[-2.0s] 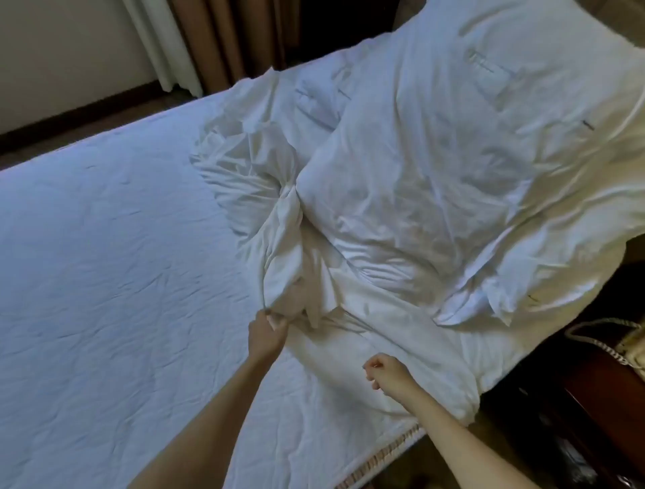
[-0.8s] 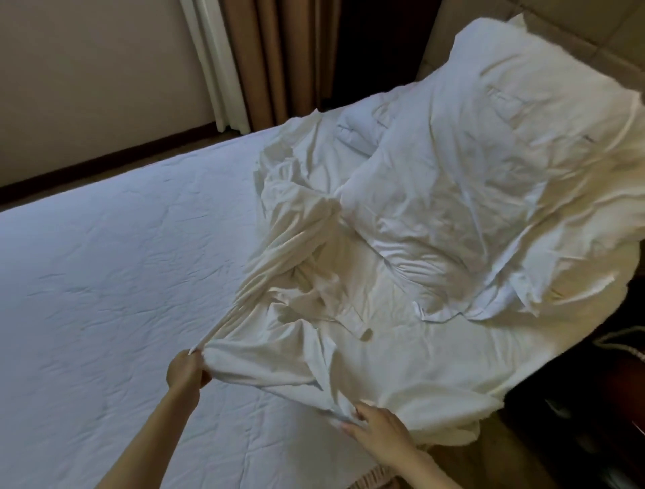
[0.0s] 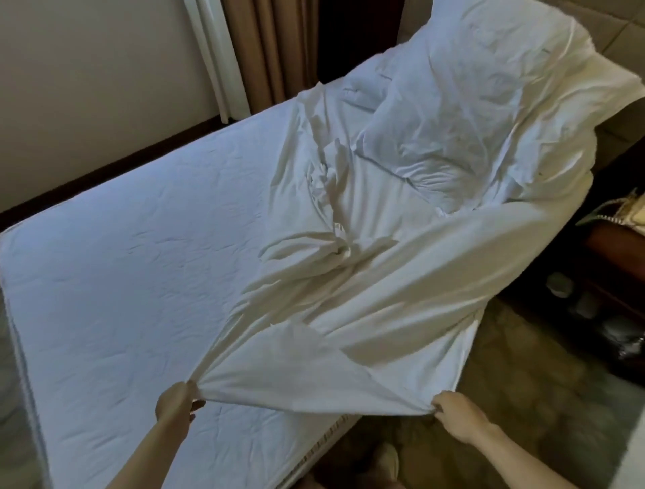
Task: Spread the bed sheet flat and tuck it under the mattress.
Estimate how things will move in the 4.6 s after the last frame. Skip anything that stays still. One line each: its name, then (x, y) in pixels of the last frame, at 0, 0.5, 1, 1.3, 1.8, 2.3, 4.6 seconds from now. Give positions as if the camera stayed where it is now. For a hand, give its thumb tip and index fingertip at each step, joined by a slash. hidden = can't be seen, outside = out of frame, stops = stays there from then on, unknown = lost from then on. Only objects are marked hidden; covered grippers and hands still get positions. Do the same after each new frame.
white bed sheet: (373, 262) (356, 265) (351, 276) (339, 290) (300, 370) (250, 470) (70, 402)
left hand: (191, 383)/(193, 387) (252, 335)/(255, 336) (257, 323)/(262, 317) (182, 358)/(186, 351) outside outside outside
right hand: (436, 407)/(435, 416) (344, 370)/(346, 357) (324, 427)/(325, 426) (312, 484)/(327, 483) outside outside outside

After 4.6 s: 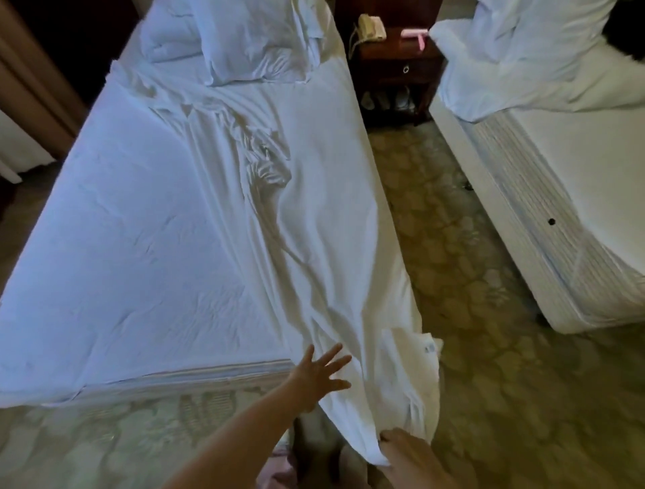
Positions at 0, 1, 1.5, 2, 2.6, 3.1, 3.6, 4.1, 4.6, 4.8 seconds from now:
white bed sheet: (307, 202) (350, 278) (356, 299) (355, 291) (324, 264) (302, 198) (302, 198) (302, 198) (292, 187) (273, 181)
left hand: (316, 401)/(354, 379) (316, 486)/(323, 450) outside outside outside (175, 355)/(186, 350) (158, 266)/(170, 267) (173, 223)/(182, 226) (158, 227)/(166, 229) (139, 229)/(143, 235)
right hand: (379, 442)/(371, 449) outside outside outside outside (312, 361)/(308, 354) (262, 262)/(263, 257) (247, 201)/(255, 200) (225, 200)/(229, 207) (156, 224)/(162, 228)

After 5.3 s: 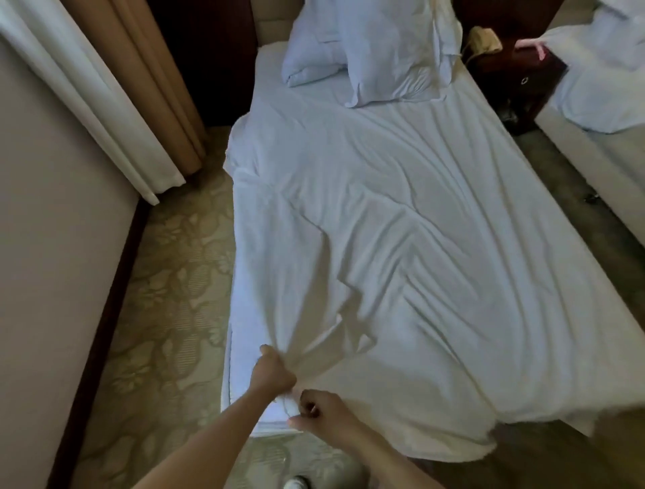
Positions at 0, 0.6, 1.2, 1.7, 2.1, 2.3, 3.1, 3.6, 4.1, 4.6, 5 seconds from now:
white bed sheet: (408, 242) (394, 273) (377, 300) (346, 307) (353, 278) (333, 287) (333, 287) (354, 292) (369, 274) (364, 261) (356, 259)
left hand: (283, 375)/(269, 356) outside/(155, 473) outside outside outside outside (269, 474)/(265, 425) (257, 474)/(267, 448) (305, 430)/(305, 423) (247, 396)/(241, 390) (219, 385)/(222, 387)
right hand: (292, 421)/(303, 418) outside outside outside outside outside (369, 459)/(364, 420) (382, 439)/(373, 421) (401, 440)/(397, 427) (349, 412)/(353, 394) (344, 408)/(341, 387)

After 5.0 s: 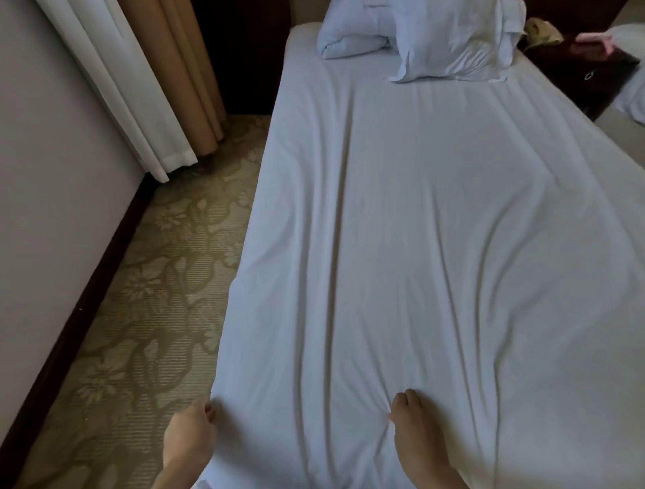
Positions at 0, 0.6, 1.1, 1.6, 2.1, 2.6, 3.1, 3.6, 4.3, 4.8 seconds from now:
white bed sheet: (423, 237) (427, 239) (421, 238) (421, 238) (421, 238) (596, 239) outside (620, 249) (596, 236) (613, 233)
left hand: (208, 409)/(211, 414) (184, 425)/(188, 420) (265, 430)/(269, 395) (441, 475)/(451, 425) outside outside outside outside outside outside
right hand: (401, 467)/(398, 432) (381, 463)/(390, 432) (395, 448)/(401, 417) (640, 424)/(619, 411) outside outside outside outside outside outside

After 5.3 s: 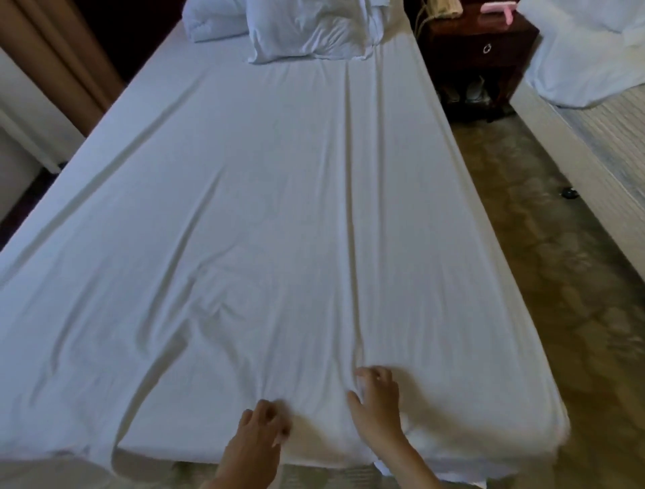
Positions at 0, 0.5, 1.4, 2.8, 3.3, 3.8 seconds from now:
white bed sheet: (282, 212) (282, 212) (282, 212) hidden hidden (145, 122)
left hand: (280, 440)/(290, 415) (99, 451)/(108, 453) outside unknown
right hand: (343, 386)/(351, 375) (175, 402)/(201, 384) outside unknown

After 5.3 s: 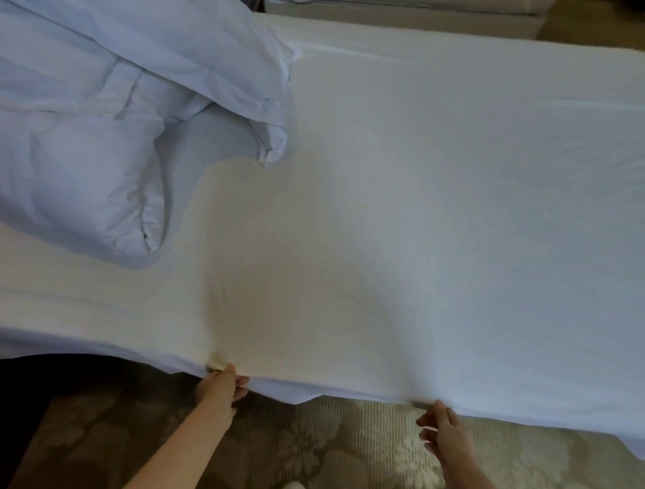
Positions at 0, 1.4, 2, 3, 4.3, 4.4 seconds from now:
white bed sheet: (383, 217) outside outside outside (644, 249) (629, 255)
left hand: (230, 367)/(238, 377) outside outside outside outside (613, 436)/(639, 439)
right hand: (437, 406)/(424, 417) outside outside outside outside outside

